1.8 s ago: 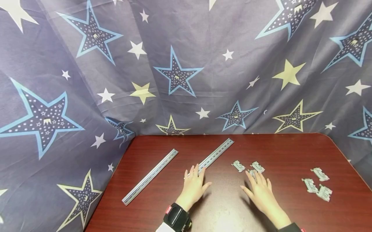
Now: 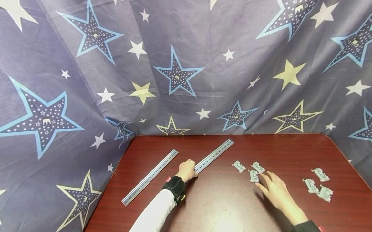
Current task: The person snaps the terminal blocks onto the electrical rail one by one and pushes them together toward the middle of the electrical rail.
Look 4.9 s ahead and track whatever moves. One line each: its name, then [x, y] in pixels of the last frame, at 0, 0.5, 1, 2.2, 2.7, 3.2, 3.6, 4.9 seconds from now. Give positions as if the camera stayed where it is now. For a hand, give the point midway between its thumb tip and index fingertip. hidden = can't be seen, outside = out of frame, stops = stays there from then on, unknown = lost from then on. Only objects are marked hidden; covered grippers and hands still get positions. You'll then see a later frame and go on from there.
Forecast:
slotted silver metal rail: [210, 159] [209, 160] [211, 162] [223, 171] [227, 175] [230, 182] [232, 188] [234, 189]
left hand: [188, 172] [185, 174] [184, 174] [191, 177] [193, 179] [195, 184] [196, 187] [199, 188]
right hand: [250, 178] [251, 178] [252, 173] [242, 165] [245, 172] [249, 182] [250, 189] [251, 190]

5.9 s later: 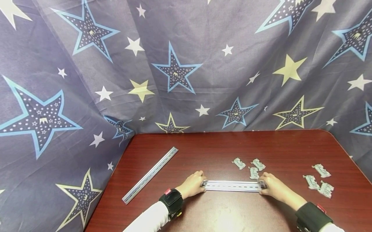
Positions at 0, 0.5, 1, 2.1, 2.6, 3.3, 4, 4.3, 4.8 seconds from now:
gray terminal block: [258, 164] [258, 164] [258, 164] [258, 164] [258, 164] [259, 163] [259, 163] [257, 159] [247, 160]

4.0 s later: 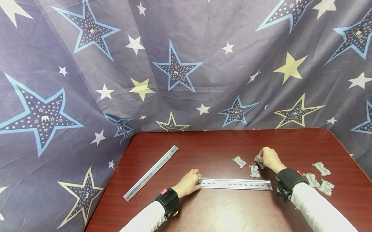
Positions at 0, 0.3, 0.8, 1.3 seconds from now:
gray terminal block: [260, 161] [258, 158] [247, 158] [235, 165]
right hand: [252, 159] [250, 155] [240, 155] [229, 163]

